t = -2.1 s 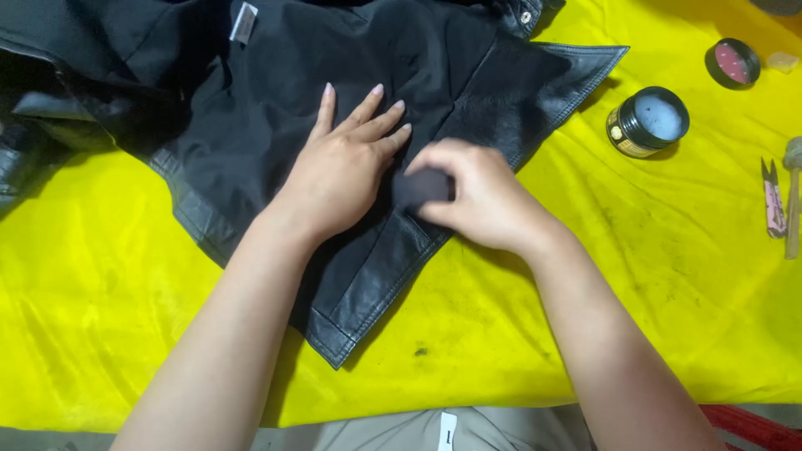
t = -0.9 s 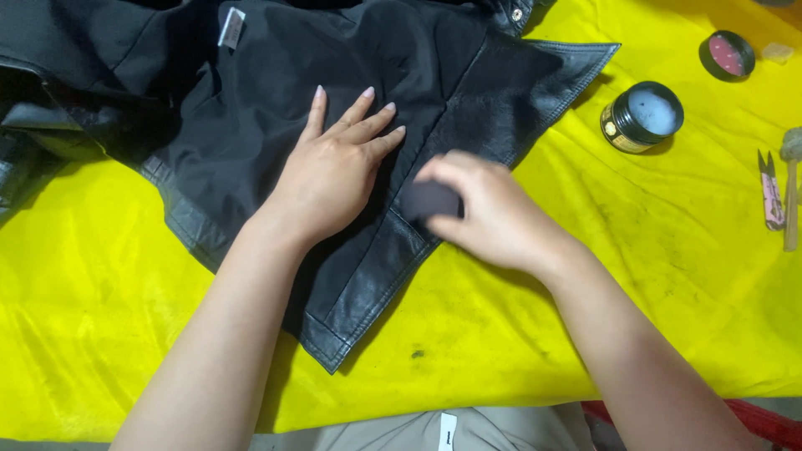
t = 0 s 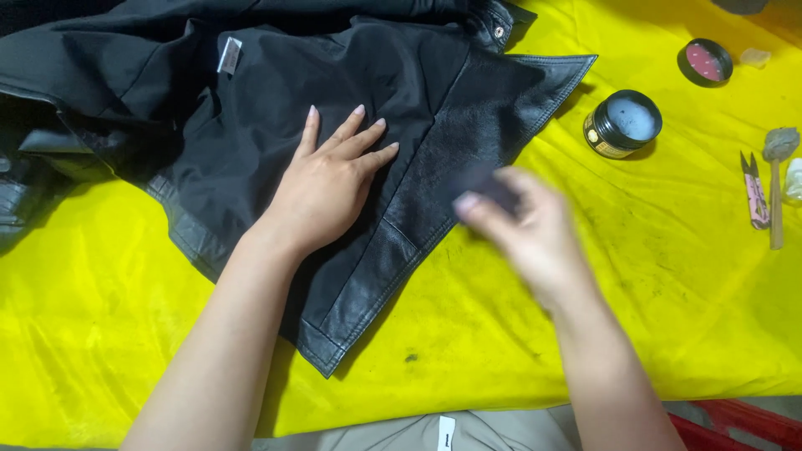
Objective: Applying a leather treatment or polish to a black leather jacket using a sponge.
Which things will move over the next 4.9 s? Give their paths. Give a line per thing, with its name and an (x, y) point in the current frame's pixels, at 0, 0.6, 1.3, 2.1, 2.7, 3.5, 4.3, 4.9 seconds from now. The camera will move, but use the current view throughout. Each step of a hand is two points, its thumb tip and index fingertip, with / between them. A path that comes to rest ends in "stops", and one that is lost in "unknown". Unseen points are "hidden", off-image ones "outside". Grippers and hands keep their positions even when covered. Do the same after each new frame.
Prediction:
black sponge: (489, 194) (544, 99) (529, 90) (433, 244) (416, 274) (417, 270) (398, 298) (401, 289)
black leather jacket: (286, 140) (286, 139) (304, 133) (299, 138) stops
left hand: (379, 168)/(400, 146) (405, 199)/(425, 166) (420, 223)/(437, 180) (379, 258)/(419, 209) (370, 290)/(413, 213) (371, 284)/(413, 212) (349, 296)/(411, 217) (347, 296)/(412, 216)
right hand: (461, 207)/(468, 179) (540, 95)/(544, 88) (507, 110)/(525, 86) (459, 255)/(418, 238) (399, 298)/(393, 265) (411, 290)/(401, 262) (401, 314)/(386, 291) (397, 311)/(387, 279)

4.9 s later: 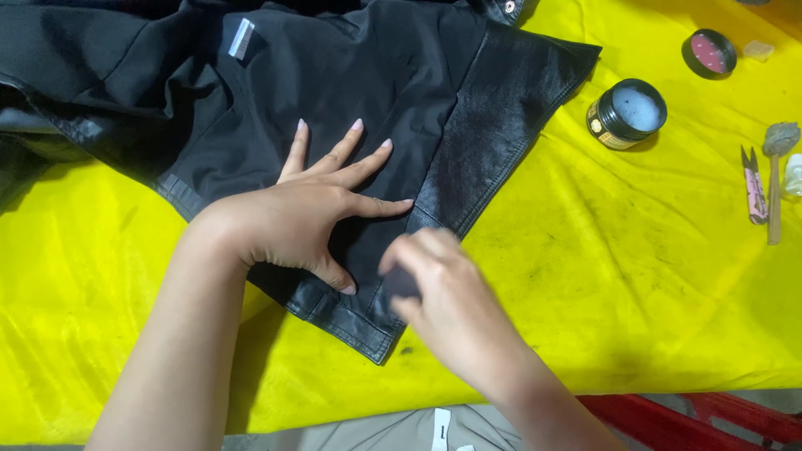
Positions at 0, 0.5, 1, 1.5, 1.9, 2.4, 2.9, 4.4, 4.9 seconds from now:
black sponge: (400, 284) (400, 339) (432, 250) (434, 241) (427, 241) (523, 171) (764, 52) (415, 330) (367, 352)
left hand: (344, 291)/(411, 209) (345, 293)/(411, 210) (347, 294)/(412, 208) (347, 296)/(415, 203) (347, 295)/(414, 202) (347, 294)/(415, 193) stops
right hand: (396, 307)/(385, 275) (402, 364)/(383, 342) (419, 265)/(418, 242) (426, 255)/(423, 233) (415, 257)/(413, 235) (482, 177)/(495, 160) (733, 68)/(779, 33) (417, 343)/(395, 316) (386, 376)/(360, 338)

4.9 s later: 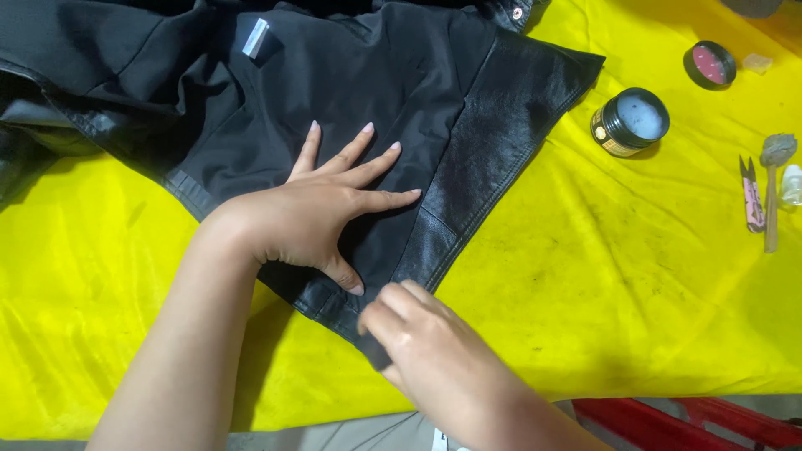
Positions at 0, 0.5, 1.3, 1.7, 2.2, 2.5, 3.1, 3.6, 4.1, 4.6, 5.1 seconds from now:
black sponge: (373, 351) (372, 341) (420, 312) (388, 351) (354, 346) (349, 343) (349, 342) (359, 338) hidden hidden hidden
left hand: (355, 291)/(421, 197) (355, 289)/(421, 196) (355, 294)/(420, 196) (356, 292)/(420, 196) (359, 290)/(422, 196) (358, 289)/(421, 196) (357, 291)/(422, 197) (357, 289)/(423, 194) (359, 281)/(423, 197) (360, 283)/(423, 197) (383, 217)/(420, 140)
right hand: (391, 375)/(367, 337) (387, 365)/(361, 323) (405, 330)/(395, 309) (401, 378)/(379, 343) (367, 370)/(353, 330) (369, 361)/(351, 326) (363, 364)/(353, 326) (381, 380)/(334, 306) (354, 324)/(330, 317) (350, 329)/(332, 326) (368, 322)/(337, 320)

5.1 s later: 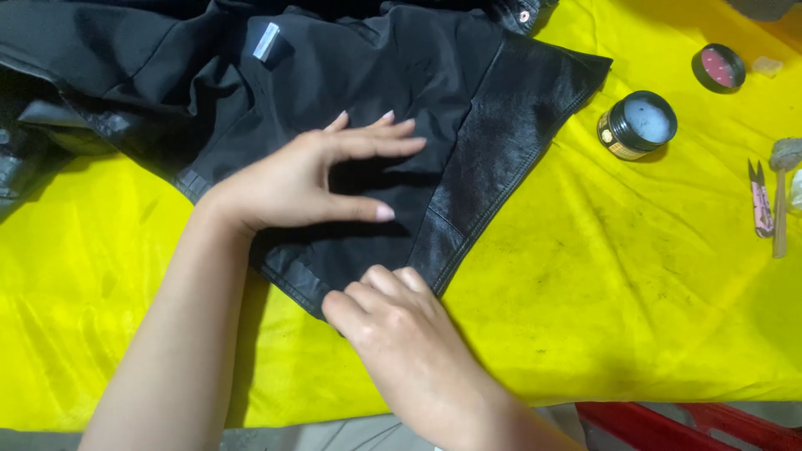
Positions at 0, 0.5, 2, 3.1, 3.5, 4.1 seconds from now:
black sponge: hidden hidden (394, 329) (400, 317) (380, 359) (404, 331)
left hand: (386, 220)/(424, 143) (366, 191)/(399, 107) (362, 285)/(424, 225) stops
right hand: (370, 324)/(340, 322) (363, 316)/(328, 319) (397, 353)/(380, 323) (397, 349)/(390, 306) (393, 389)/(376, 348) (413, 362)/(386, 316)

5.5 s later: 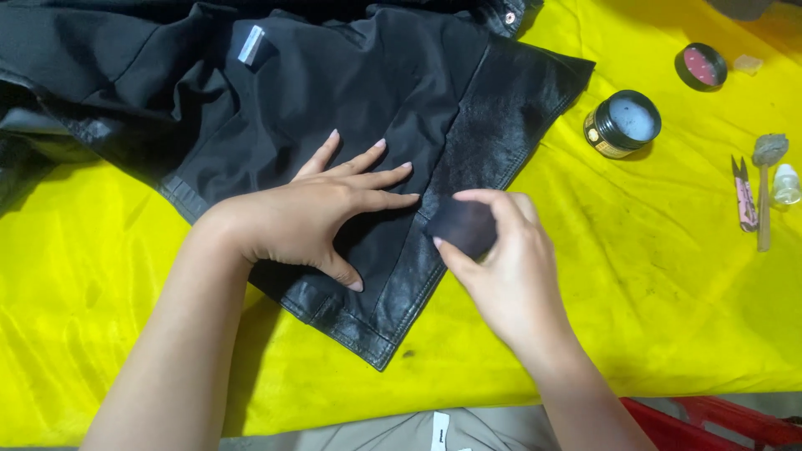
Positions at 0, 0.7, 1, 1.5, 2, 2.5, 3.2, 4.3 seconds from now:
black sponge: (461, 227) (408, 287) (406, 295) (463, 233) (435, 282) (391, 338) (431, 275) (544, 123)
left hand: (359, 291)/(421, 200) (355, 281)/(419, 206) (356, 279)/(419, 205) (373, 282)/(419, 204) (371, 283)/(419, 206) (368, 282)/(419, 204) (367, 286)/(418, 204) (407, 233)/(422, 181)
right hand: (438, 244)/(457, 201) (398, 305)/(385, 281) (397, 318)/(391, 288) (447, 249)/(446, 212) (413, 296)/(413, 281) (392, 368)/(367, 319) (425, 300)/(412, 271) (525, 130)/(549, 94)

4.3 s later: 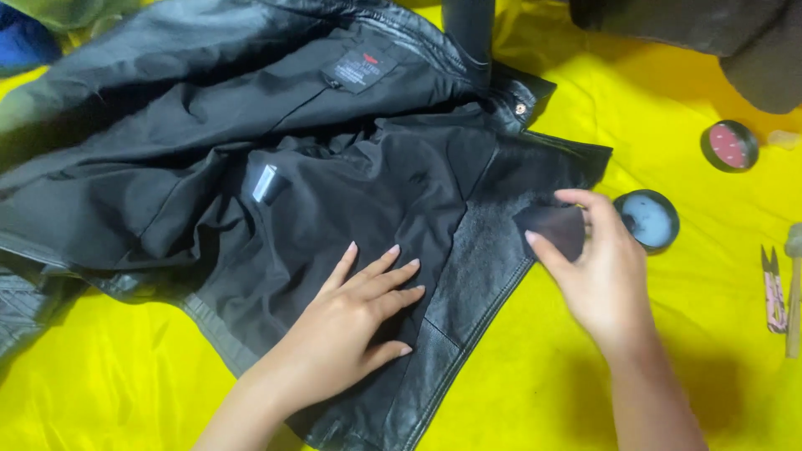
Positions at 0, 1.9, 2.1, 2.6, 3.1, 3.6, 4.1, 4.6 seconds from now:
black sponge: (551, 232) (510, 375) (513, 373) (526, 384) (470, 358) (511, 301) (499, 321) (490, 338)
black leather jacket: (307, 219) (307, 219) (307, 219) (304, 226) (299, 240) stops
left hand: (411, 348)/(427, 292) (121, 445)/outside (240, 405)/(241, 418) unknown
right hand: (533, 239)/(558, 201) (509, 381)/(489, 338) (511, 379)/(493, 337) (522, 393)/(503, 349) (464, 374)/(465, 329) (519, 304)/(511, 275) (516, 328)/(503, 296) (492, 335)/(482, 302)

